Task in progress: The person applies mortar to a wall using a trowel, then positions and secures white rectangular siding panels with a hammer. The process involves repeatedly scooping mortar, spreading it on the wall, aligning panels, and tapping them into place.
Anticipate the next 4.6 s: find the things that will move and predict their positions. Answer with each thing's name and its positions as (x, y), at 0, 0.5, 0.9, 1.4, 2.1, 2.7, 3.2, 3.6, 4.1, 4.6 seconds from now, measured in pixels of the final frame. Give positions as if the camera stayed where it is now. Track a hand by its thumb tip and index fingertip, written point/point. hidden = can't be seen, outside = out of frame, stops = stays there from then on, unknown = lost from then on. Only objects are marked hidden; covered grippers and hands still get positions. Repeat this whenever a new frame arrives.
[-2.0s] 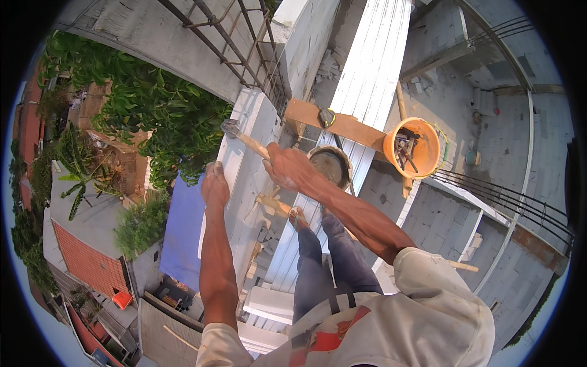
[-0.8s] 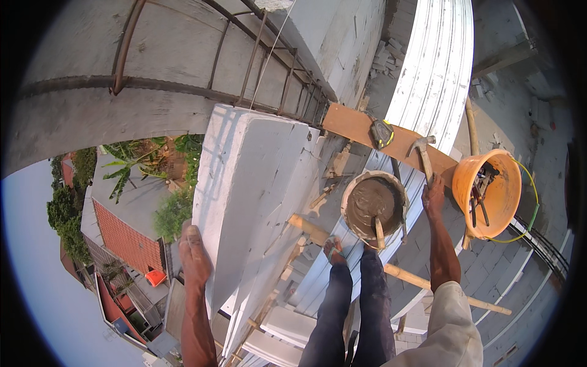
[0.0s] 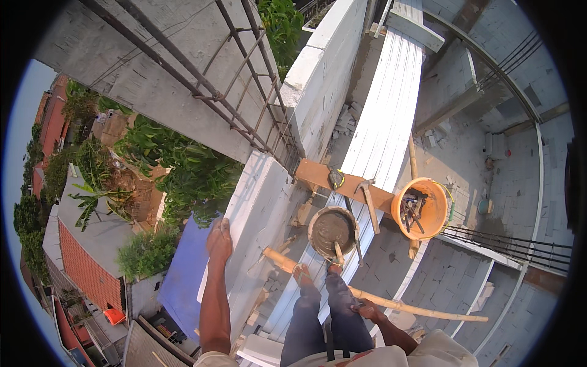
left hand: (223, 220)/(222, 221) (226, 218)/(215, 211) (278, 293)/(278, 286) (279, 301)/(277, 295) (275, 317)/(275, 316) (277, 315)/(275, 311) (278, 313)/(276, 310) (274, 308)/(273, 304) (279, 312)/(274, 303) (278, 299)/(276, 296)
right hand: (352, 305)/(360, 296) (371, 333)/(380, 319) (360, 338)/(360, 332) (363, 319)/(360, 316) (365, 326)/(370, 317) (383, 305)/(380, 302) (382, 311)/(384, 302) (378, 312)/(384, 303) (379, 309)/(377, 306) (386, 299)/(390, 289)

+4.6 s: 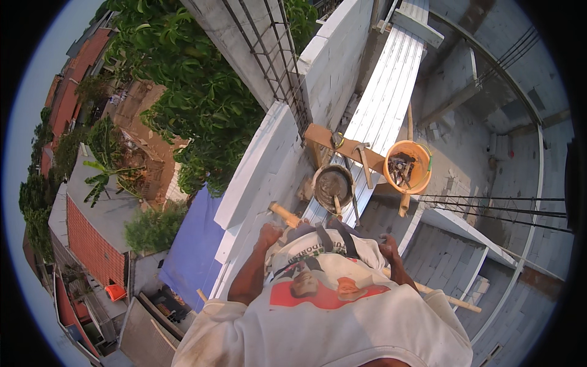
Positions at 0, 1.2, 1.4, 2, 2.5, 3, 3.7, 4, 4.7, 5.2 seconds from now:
thin white string line: hidden hidden (297, 15) (292, 3) (302, 17) (276, 47) (287, 80) (286, 86) (284, 74) (286, 65)
left hand: (281, 231)/(280, 231) (275, 26)/(281, 10) (275, 28)/(275, 18) (282, 21)/(278, 10) (266, 15)/(275, 13) (207, 87)/(213, 84) (245, 121)/(252, 114) (248, 129)/(257, 119) (237, 110)/(241, 107) (222, 96)/(218, 92)
right hand: (377, 245)/(380, 236) (304, 1)/outside (305, 13)/(305, 2) (300, 5)/(301, 6) (322, 15)/(324, 17) (327, 13)/(329, 13) (317, 63)/(316, 63) (307, 67)/(307, 69) (319, 44)/(314, 41) (312, 29)/(310, 27)

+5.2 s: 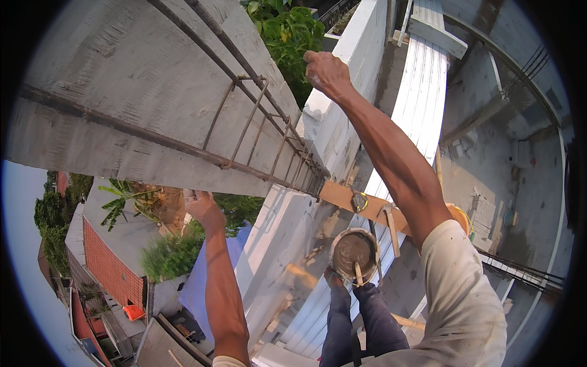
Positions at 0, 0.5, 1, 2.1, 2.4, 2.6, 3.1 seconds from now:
thin white string line: (283, 128) (324, 107) (324, 139) (312, 172) (303, 178) (305, 171) (304, 162)
left hand: (201, 182)/(196, 175) (212, 194)/(212, 188) (230, 192)/(234, 185) (265, 237)/(269, 229) (267, 235)/(270, 229) (262, 228)/(268, 218) (253, 212)/(260, 199)
right hand: (316, 62)/(314, 60) (378, 81)/(377, 81) (385, 115)/(383, 114) (371, 136)/(368, 135) (375, 133)/(372, 123) (378, 123)/(373, 116) (411, 89)/(412, 87)

